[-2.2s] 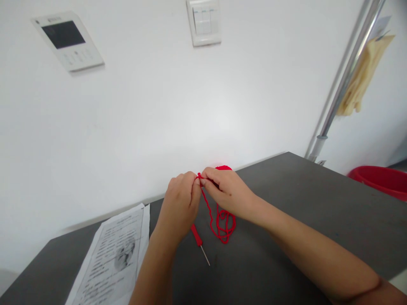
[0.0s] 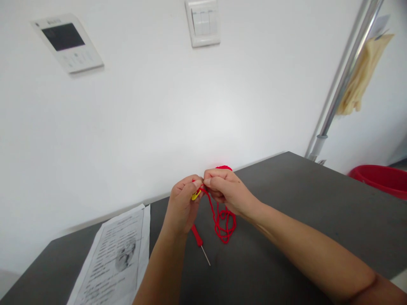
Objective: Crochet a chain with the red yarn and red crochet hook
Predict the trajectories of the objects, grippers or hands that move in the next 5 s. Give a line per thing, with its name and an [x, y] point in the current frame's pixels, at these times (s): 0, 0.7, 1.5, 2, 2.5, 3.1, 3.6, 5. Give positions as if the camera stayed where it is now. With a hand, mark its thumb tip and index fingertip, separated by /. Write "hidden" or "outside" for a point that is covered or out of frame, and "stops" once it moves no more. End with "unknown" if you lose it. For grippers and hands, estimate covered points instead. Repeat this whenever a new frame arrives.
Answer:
red yarn with yellow stitch marker: [203, 187] [198, 180] [201, 181] [193, 175] [194, 177] [195, 181] stops
left hand: [203, 181]/[196, 197] [195, 174]/[197, 188] [210, 185]/[205, 184] [193, 175]/[193, 183] [193, 177]/[191, 186] [192, 182]/[189, 194] [192, 181]/[188, 194] [189, 178]/[190, 193]
right hand: [204, 183]/[213, 190] [204, 179]/[213, 189] [204, 173]/[210, 185] [207, 168]/[204, 159] [190, 185]/[195, 184] [192, 184]/[200, 188] [190, 183]/[201, 188] [192, 183]/[203, 192]

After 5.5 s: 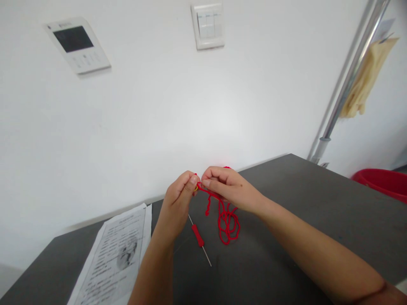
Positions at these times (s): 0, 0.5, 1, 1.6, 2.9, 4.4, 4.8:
red yarn with yellow stitch marker: [199, 185] [201, 185] [206, 184] [214, 191] [182, 175] [203, 181] [200, 177]
red crochet hook: [198, 236] [198, 236] [198, 236] [198, 236] [198, 238] [219, 184] [214, 190]
left hand: [196, 175]/[195, 194] [201, 181]/[198, 194] [208, 187]/[207, 197] [215, 184]/[210, 197] [181, 174]/[180, 181] [197, 183]/[197, 192] [196, 177]/[197, 188]
right hand: [198, 181]/[205, 190] [200, 182]/[206, 191] [219, 162]/[229, 184] [224, 155]/[239, 179] [192, 242]/[188, 233] [204, 181]/[209, 187] [200, 175]/[202, 185]

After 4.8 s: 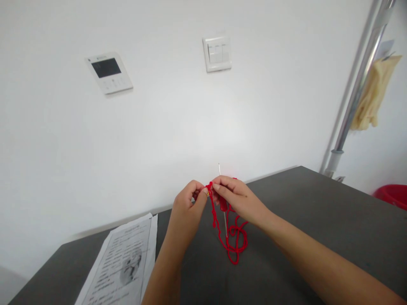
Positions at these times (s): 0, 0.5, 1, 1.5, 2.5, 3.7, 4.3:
red crochet hook: [223, 202] [228, 194] [225, 202] [223, 203] [237, 198] [239, 194] [228, 184]
right hand: [209, 186]/[212, 196] [213, 189]/[218, 197] [206, 191]/[213, 196] [205, 195]/[213, 200] [224, 172]/[227, 189] [224, 170]/[229, 183] [214, 185]/[212, 181]

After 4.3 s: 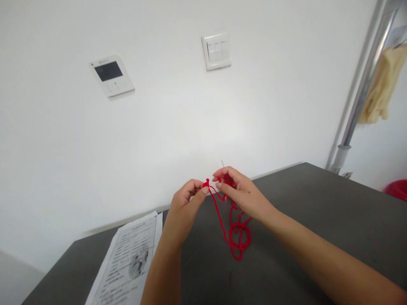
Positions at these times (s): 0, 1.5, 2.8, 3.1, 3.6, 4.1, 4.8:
red yarn with yellow stitch marker: [207, 185] [213, 188] stops
left hand: [208, 188]/[208, 194] [209, 190]/[209, 200] [211, 189]/[210, 203] [211, 191]/[212, 203] [210, 188]/[215, 199] [209, 188]/[213, 198] [210, 191]/[210, 198]
right hand: [215, 183]/[214, 179] [215, 188]/[217, 193] stops

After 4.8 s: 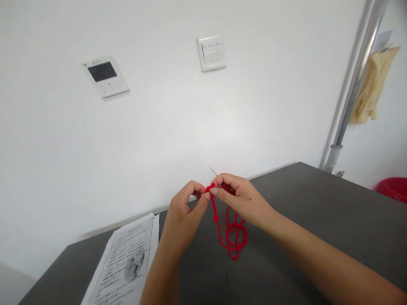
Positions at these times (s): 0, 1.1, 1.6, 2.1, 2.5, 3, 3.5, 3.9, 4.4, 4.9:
red yarn with yellow stitch marker: [210, 189] [212, 190] [201, 185] [199, 184] [201, 184] [201, 184] [208, 192] [204, 189] stops
red crochet hook: [227, 188] [229, 188] [232, 201] [235, 213] [236, 212] [237, 212] [248, 205] [253, 184] [243, 216] [247, 210]
left hand: [206, 192]/[206, 199] [207, 190]/[206, 191] [199, 184]/[196, 184] [197, 183]/[198, 181] [199, 184]/[202, 179] [199, 185]/[203, 179] [208, 191]/[203, 185] [206, 187]/[202, 186] stops
right hand: [209, 190]/[213, 195] [211, 190]/[216, 195] [217, 185]/[210, 188] [216, 198]/[215, 202] [217, 197]/[215, 200] [217, 198]/[216, 201] [225, 193]/[217, 199] [234, 196]/[223, 194] [214, 206]/[209, 206] [217, 202]/[207, 196]

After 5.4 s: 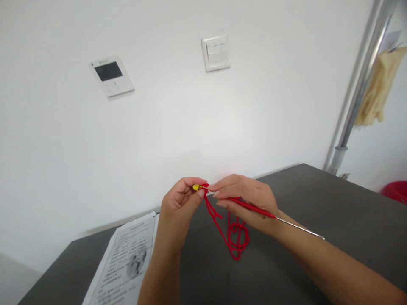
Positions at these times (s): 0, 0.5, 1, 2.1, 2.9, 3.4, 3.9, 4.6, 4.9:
red yarn with yellow stitch marker: [205, 187] [205, 187] [211, 192] [213, 193] [210, 189] [197, 184] [195, 184] [189, 183] [191, 184]
red crochet hook: [252, 208] [255, 206] [254, 193] [236, 181] [229, 173] [213, 166] [211, 164] [203, 161] [206, 163]
left hand: [206, 188]/[205, 183] [204, 188]/[204, 182] [210, 189]/[206, 187] [214, 188]/[208, 195] [211, 184]/[205, 189] [197, 179]/[188, 185] [194, 178]/[186, 184] [189, 178]/[180, 185] [192, 179]/[182, 185]
right hand: [219, 204]/[211, 202] [219, 201]/[211, 199] [219, 194]/[217, 192] [209, 197]/[216, 188] [214, 187]/[218, 195] [220, 183]/[226, 195] [208, 226]/[214, 216] [210, 221]/[231, 221] [213, 220]/[232, 219]

